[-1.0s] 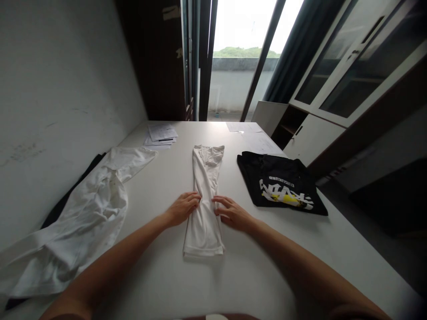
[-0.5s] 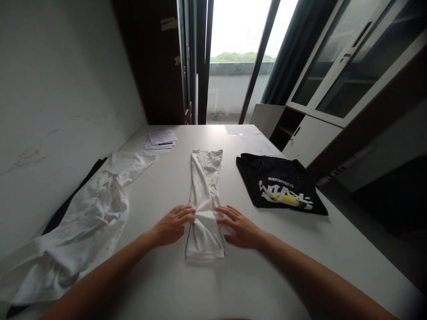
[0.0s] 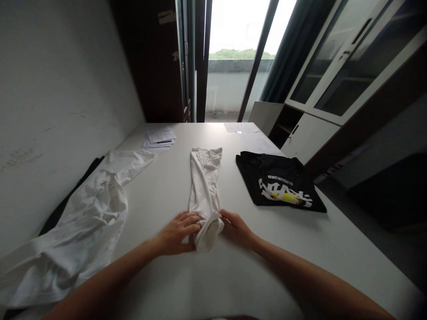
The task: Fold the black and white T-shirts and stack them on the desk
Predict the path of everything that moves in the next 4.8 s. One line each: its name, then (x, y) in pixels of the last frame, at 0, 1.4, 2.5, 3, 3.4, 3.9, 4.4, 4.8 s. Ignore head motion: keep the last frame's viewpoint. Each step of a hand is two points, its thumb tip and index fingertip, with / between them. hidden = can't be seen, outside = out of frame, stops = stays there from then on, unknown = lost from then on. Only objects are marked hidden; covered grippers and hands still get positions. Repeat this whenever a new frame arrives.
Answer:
white T-shirt: (206, 197) (203, 200) (203, 186) stops
left hand: (195, 249)/(203, 232) (195, 179)/(200, 182) unknown
right hand: (218, 220)/(216, 225) (212, 177)/(207, 182) (213, 158)/(212, 166) (212, 159)/(212, 164) (214, 161)/(215, 159) (203, 172)/(207, 164) (195, 195)/(197, 182) (202, 191)/(201, 189)

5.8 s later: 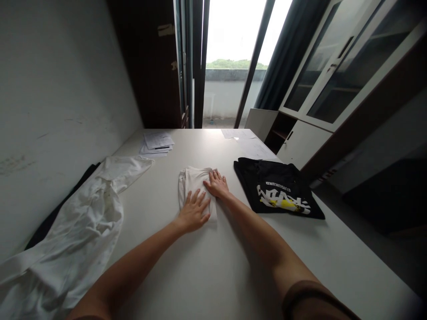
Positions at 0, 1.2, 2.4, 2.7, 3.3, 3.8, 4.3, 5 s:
white T-shirt: (199, 192) (200, 181) (275, 175) (281, 182) (279, 185) stops
white T-shirt: (83, 227) (83, 227) (83, 227) (83, 227) (83, 227) (83, 227) (79, 232) (131, 214)
left hand: (209, 213)/(210, 198) (206, 182)/(207, 185) (262, 201)/(267, 189) (267, 216)/(274, 209) (222, 216)/(228, 210) (183, 199)/(186, 192) (120, 191)/(111, 184) (195, 188)/(198, 186)
right hand: (205, 181)/(210, 173) (216, 188)/(211, 187) unknown

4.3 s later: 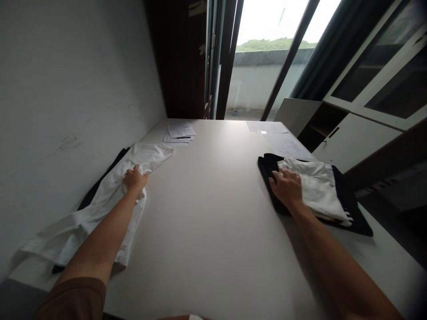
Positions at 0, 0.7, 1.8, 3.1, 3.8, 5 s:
white T-shirt: (113, 204) (155, 197) (189, 203) (208, 198) (219, 221) (225, 218)
plain black T-shirt: (99, 184) (99, 184) (151, 177) (99, 199) stops
left hand: (145, 174)/(139, 168) (214, 180)/(217, 179) (145, 176)/(143, 174) (158, 194)/(158, 194) (271, 274)/(276, 276) (213, 166)/(208, 163)
right hand: (270, 180)/(271, 173) (230, 174)/(228, 171) (208, 195)/(209, 184) (242, 174)/(245, 169) (241, 174)/(240, 170) (262, 167)/(266, 166)

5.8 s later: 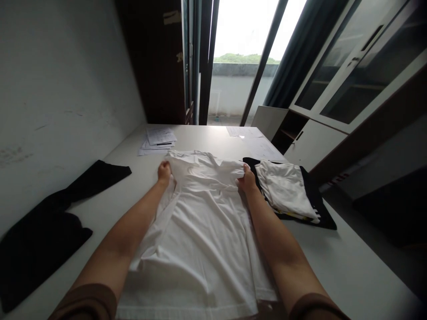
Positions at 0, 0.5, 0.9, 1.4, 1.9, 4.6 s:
white T-shirt: (204, 227) (190, 225) stops
left hand: (168, 164)/(171, 165) (119, 166)/(117, 164) (182, 191)/(179, 181) (161, 178)/(155, 171) (180, 192)/(182, 188) unknown
right hand: (242, 163)/(238, 167) (246, 162)/(247, 159) (212, 175)/(211, 170) (209, 178)/(209, 170) (195, 197)/(195, 184) (210, 187)/(213, 179)

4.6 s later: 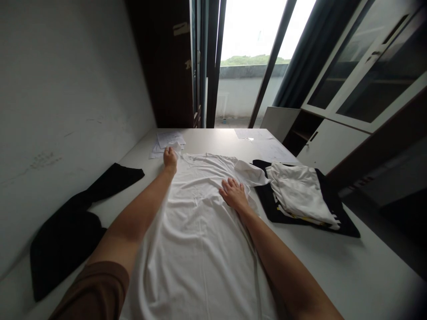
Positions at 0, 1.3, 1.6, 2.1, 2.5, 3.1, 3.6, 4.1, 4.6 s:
white T-shirt: (200, 227) (205, 232) (205, 234) (205, 229) (204, 225) (205, 228) (210, 236) (210, 231) (210, 230)
right hand: (221, 189)/(223, 181) (191, 207)/(187, 198) (185, 199)/(185, 191) (185, 190)/(187, 188) (183, 187)/(186, 184) (193, 193)/(191, 192) (191, 203)/(189, 202) (191, 206)/(186, 199) (210, 185)/(207, 186)

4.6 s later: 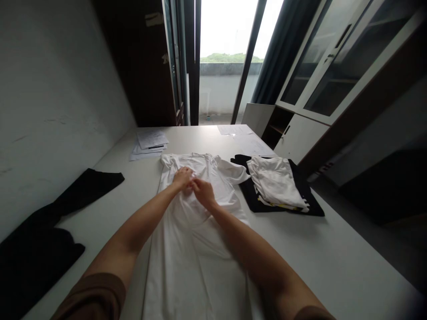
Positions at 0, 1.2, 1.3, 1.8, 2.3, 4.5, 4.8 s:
white T-shirt: (197, 228) (203, 223) (202, 223) (192, 223) stops
left hand: (194, 176)/(193, 172) (208, 178)/(206, 168) (206, 177)/(206, 169) unknown
right hand: (195, 183)/(192, 184) (229, 158)/(230, 160) unknown

